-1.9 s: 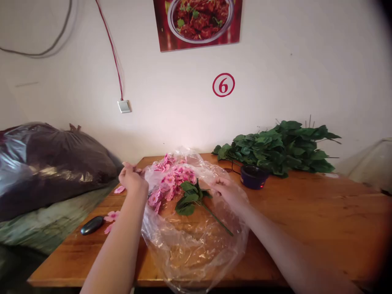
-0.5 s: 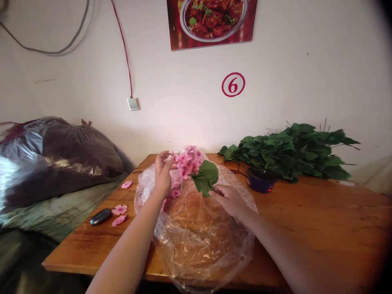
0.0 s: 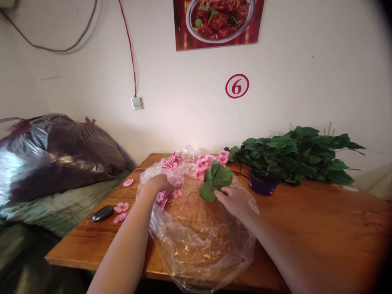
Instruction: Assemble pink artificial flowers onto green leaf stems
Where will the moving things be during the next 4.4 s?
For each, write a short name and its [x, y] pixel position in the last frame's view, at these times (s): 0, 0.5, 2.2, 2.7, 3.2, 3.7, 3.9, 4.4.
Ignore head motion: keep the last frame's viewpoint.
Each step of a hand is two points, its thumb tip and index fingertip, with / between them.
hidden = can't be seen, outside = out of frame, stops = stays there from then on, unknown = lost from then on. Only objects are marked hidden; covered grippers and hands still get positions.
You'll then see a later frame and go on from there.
green leafy stem with pink blossoms: [216, 180] [208, 192] [215, 184] [210, 189] [213, 186] [209, 183] stops
small pink flower cluster: hidden [174, 182] [233, 207] [229, 202] [228, 191] [225, 192] [223, 190] [227, 191]
right hand: [216, 191]/[226, 202] [211, 193]/[226, 206] [234, 173]/[222, 175] [225, 190]/[215, 185] [220, 182]/[225, 184] [219, 185]/[213, 183] [218, 189]/[215, 183] [218, 185]/[217, 181]

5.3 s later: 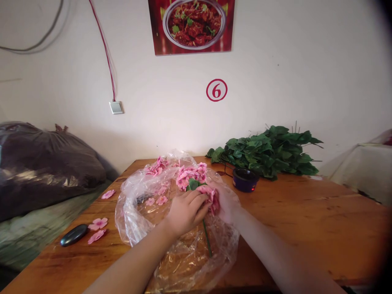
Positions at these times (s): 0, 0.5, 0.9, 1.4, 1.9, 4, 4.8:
small pink flower cluster: [209, 198] [208, 196] [208, 198] [208, 201] [209, 193] hidden [239, 165]
left hand: [208, 205]/[208, 200] [206, 208]/[207, 202] [206, 204]/[210, 198] [203, 203]/[200, 205] [206, 203]/[205, 196] [208, 204]/[210, 191] [211, 208]/[213, 196]
right hand: [206, 180]/[202, 191] [200, 186]/[201, 191] unknown

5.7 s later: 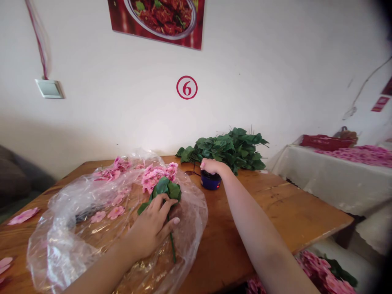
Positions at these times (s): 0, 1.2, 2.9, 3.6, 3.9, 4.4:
small pink flower cluster: [203, 165] [210, 167] [213, 162] [212, 161] [210, 161] [209, 165]
right hand: [201, 169]/[204, 168] [207, 172]/[210, 168] [210, 167]/[213, 167] [211, 166]/[212, 168] [210, 167]/[210, 168] [205, 169]/[209, 169]

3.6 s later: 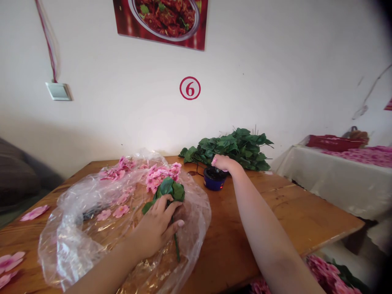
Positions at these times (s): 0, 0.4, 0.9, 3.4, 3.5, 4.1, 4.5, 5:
green leafy stem with pink blossoms: [170, 192] [170, 192] [170, 192] [160, 196] [159, 196] [153, 192] [158, 202] [158, 208]
left hand: [179, 221]/[182, 206] [179, 221]/[182, 206] [180, 219]/[182, 205] [154, 210]/[152, 208] unknown

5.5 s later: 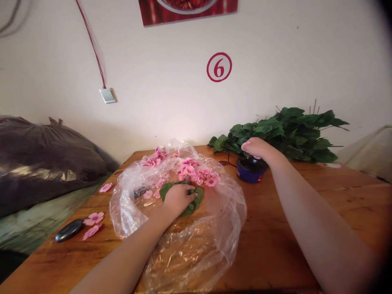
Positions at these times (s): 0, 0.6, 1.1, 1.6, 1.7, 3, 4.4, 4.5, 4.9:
green leafy stem with pink blossoms: [188, 194] [189, 194] [191, 193] [198, 195] [198, 196] [194, 196] [194, 191] stops
left hand: [196, 194]/[196, 193] [192, 184]/[193, 186] [185, 189]/[188, 189] [204, 200]/[204, 205] [204, 197]/[204, 205] [191, 191]/[184, 180] [195, 188]/[185, 183] [195, 188]/[185, 183] [193, 187]/[189, 181]

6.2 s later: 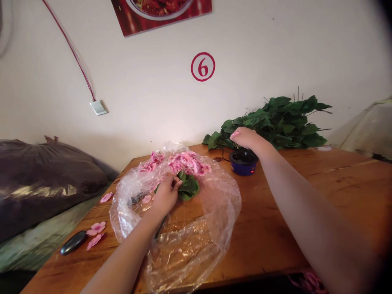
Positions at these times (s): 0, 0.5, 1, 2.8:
left hand: [180, 182]/[180, 185] [176, 179]/[178, 182] [182, 205]/[171, 210] [231, 96]/[229, 99]
right hand: [235, 138]/[235, 142] [234, 137]/[234, 141] [236, 137]/[237, 141] [227, 143]/[230, 140]

